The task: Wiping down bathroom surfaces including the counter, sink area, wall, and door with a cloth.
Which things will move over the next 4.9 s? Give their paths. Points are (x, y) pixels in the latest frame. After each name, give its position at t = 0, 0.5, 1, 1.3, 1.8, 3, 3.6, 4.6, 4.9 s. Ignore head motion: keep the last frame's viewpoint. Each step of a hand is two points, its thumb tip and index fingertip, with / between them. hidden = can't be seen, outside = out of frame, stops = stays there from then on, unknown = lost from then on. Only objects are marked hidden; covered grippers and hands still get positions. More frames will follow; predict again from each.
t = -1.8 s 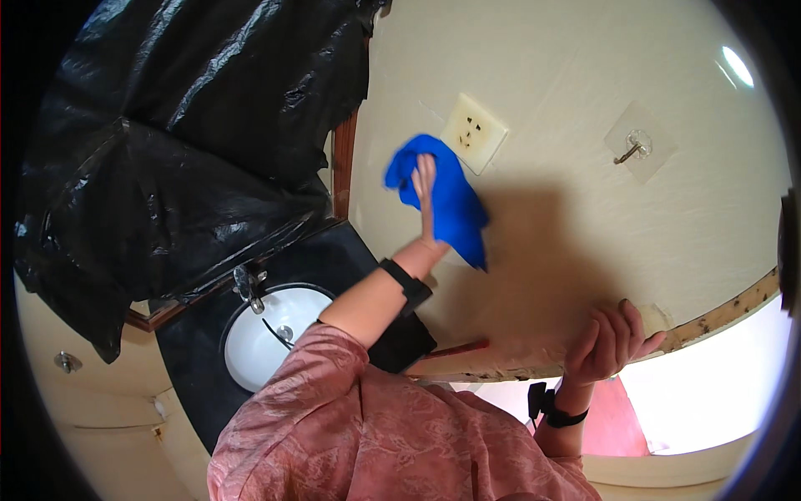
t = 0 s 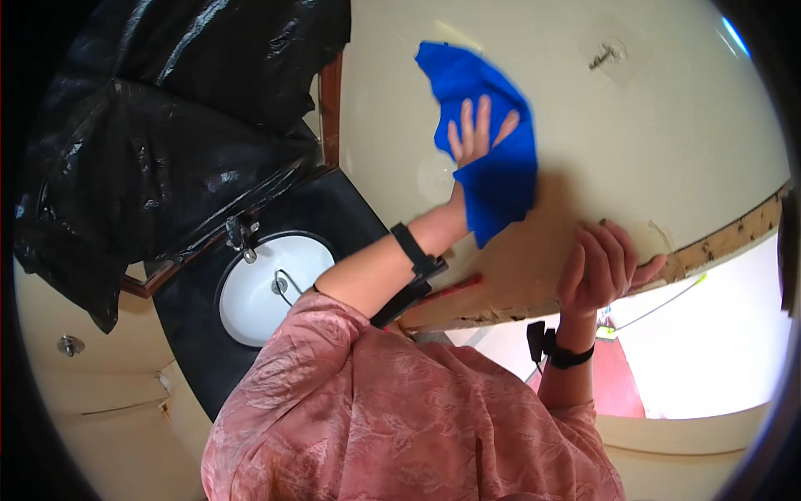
blue cleaning cloth: (486, 138) (427, 245) (524, 178) (462, 241) (503, 116) (463, 178) (361, 83) (478, 255) (540, 377)
left hand: (483, 150)/(476, 118) (445, 257)/(437, 223) (533, 226)/(546, 208) (477, 251)/(489, 244) (523, 144)/(510, 111) (486, 191)/(472, 163) (387, 93)/(370, 77) (484, 266)/(489, 240) (550, 387)/(551, 379)
right hand: (570, 235)/(569, 229) (549, 250)/(548, 251) (544, 254)/(543, 254) (541, 256)/(539, 258) (536, 254)/(536, 260) (539, 250)/(537, 249) (542, 252)/(538, 251) (472, 297)/(479, 291) (500, 375)/(505, 368)

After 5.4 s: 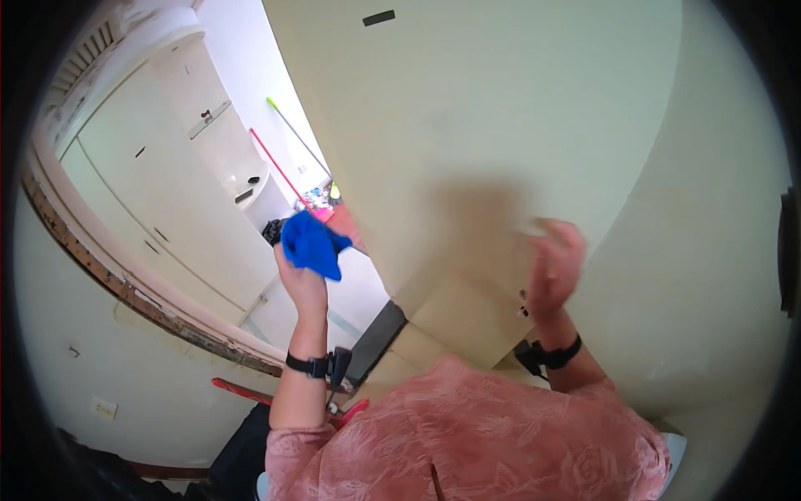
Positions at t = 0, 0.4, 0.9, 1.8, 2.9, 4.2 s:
blue cleaning cloth: (313, 244) (376, 68) (507, 122) (552, 218) (379, 65) (373, 189)
cream and brown door: (476, 157) (489, 148) (482, 137) (480, 146) (506, 147) (528, 159)
left hand: (318, 238)/(304, 234) (372, 68)/(345, 39) (526, 165)/(553, 128) (549, 257)/(586, 235) (409, 83)/(388, 41) (387, 187)/(366, 173)
right hand: (535, 251)/(534, 241) (597, 224)/(613, 202) (588, 230)/(589, 216) (610, 244)/(584, 227) (610, 259)/(605, 248) (630, 272)/(629, 265)

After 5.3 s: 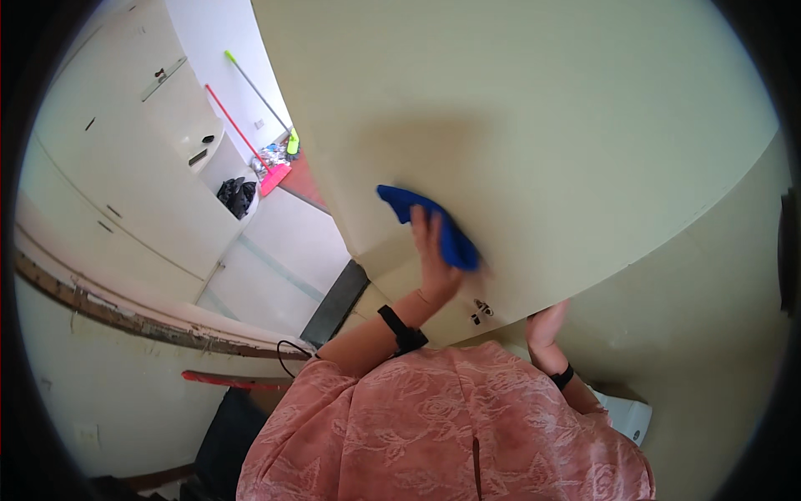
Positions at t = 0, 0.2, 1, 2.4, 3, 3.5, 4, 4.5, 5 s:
blue cleaning cloth: (433, 225) (472, 256) (385, 372) (214, 250) (180, 64) (63, 226) (240, 9) outside (282, 48)
cream and brown door: (501, 144) (495, 132) (376, 191) (149, 242) (161, 253) (186, 271) (163, 251) (155, 240) (164, 245)
left hand: (451, 242)/(425, 209) (493, 287)/(496, 263) (417, 363)/(366, 318) (237, 390)/(167, 393) (219, 421)/(168, 412) (227, 441)/(182, 448) (223, 454)/(190, 442) (234, 446)/(191, 434) (246, 443)/(195, 441)
right hand: (562, 287)/(556, 269) (540, 289)/(526, 272) (425, 372)/(412, 311) (207, 295)/(213, 230) (112, 105)/(102, 58) unknown

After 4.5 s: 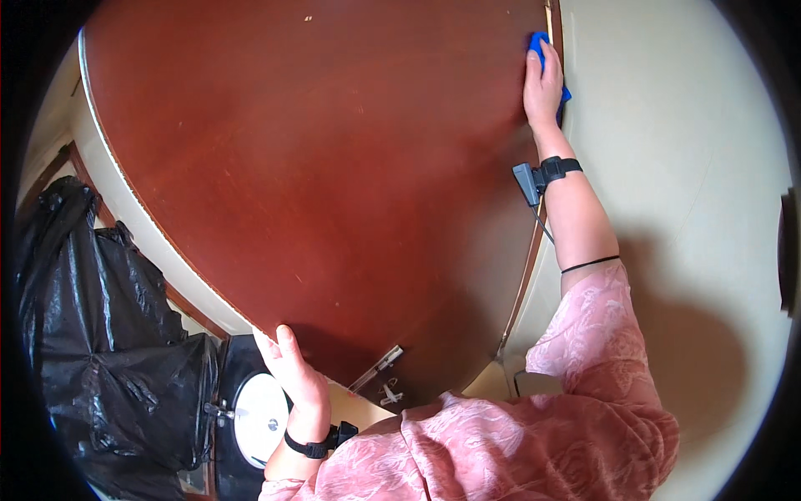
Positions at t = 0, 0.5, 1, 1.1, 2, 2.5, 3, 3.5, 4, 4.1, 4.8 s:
blue cleaning cloth: (543, 63) (500, 114) (548, 108) (544, 134) (478, 175) (519, 193) (545, 129) (446, 130) (301, 230) (277, 191) (411, 225)
cream and brown door: (344, 188) (348, 196) (358, 202) (355, 206) (352, 198) (357, 196) (351, 198) (344, 195) (359, 207) (359, 213) (342, 201)
left hand: (279, 327)/(262, 300) (287, 334)/(259, 305) (291, 333)/(265, 305) (290, 335)/(266, 309) (288, 330)/(271, 304) (283, 328)/(273, 304) (286, 332)/(280, 306) (286, 331)/(283, 305) (272, 334)/(293, 311) (272, 334)/(290, 306) (266, 342)/(280, 314)
right hand: (528, 53)/(538, 38) (496, 117)/(496, 91) (544, 106)/(550, 92) (539, 136)/(546, 123) (464, 191)/(462, 160) (506, 190)/(517, 168) (535, 123)/(545, 109) (405, 150)/(410, 109) (273, 298)/(238, 290) (243, 266)/(209, 251) (372, 261)/(364, 230)

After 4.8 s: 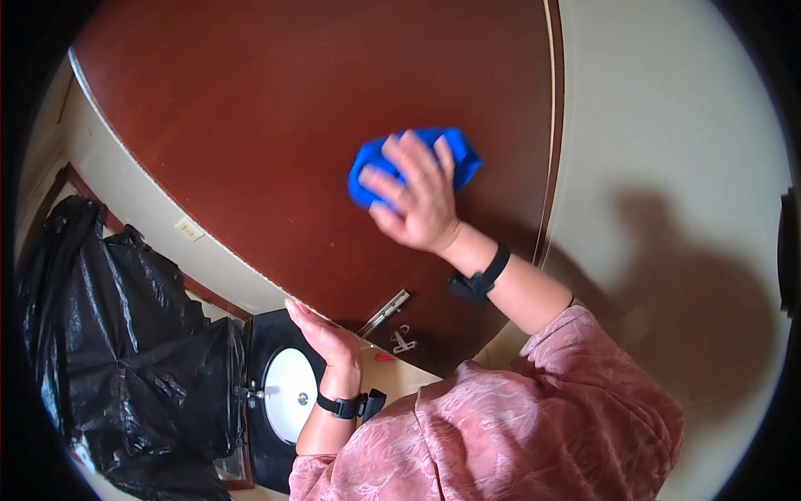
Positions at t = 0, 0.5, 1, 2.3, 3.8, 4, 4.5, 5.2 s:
blue cleaning cloth: (413, 165) (433, 195) (506, 166) (529, 196) (468, 274) (470, 302) (501, 255) (545, 222)
cream and brown door: (344, 157) (350, 147) hidden hidden (371, 163) (385, 165) (391, 178) (389, 181)
right hand: (379, 206)/(367, 175) (402, 224)/(395, 196) (484, 162)/(504, 142) (519, 190)/(534, 180) (469, 274)/(479, 261) (492, 278)/(494, 275) (494, 252)/(507, 243) (543, 214)/(554, 207)

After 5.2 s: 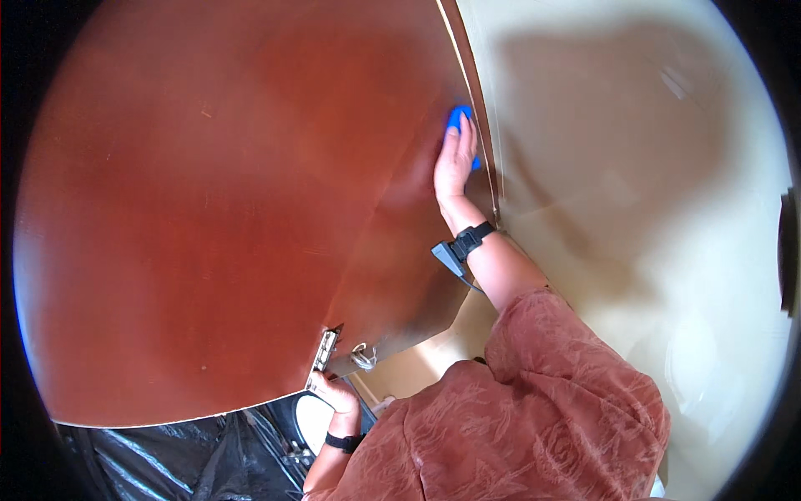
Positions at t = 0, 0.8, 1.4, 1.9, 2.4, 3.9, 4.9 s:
blue cleaning cloth: (461, 135) (470, 98) (422, 88) (411, 131) (447, 230) (438, 253) (482, 264)
cream and brown door: (263, 200) (262, 186) (254, 183) (259, 174) (270, 190) (282, 236) (279, 150)
left hand: (310, 372)/(324, 355) (305, 374)/(319, 364) (303, 374)/(318, 363) (300, 370)/(315, 358) (298, 374)/(319, 366) (300, 365)/(309, 349) (374, 351)/(371, 341)
right hand: (453, 128)/(462, 113) (451, 95)/(465, 76) (388, 101)/(403, 69) (375, 163)/(378, 128) (450, 211)/(456, 205) (445, 231)/(437, 229) (514, 227)/(481, 227)

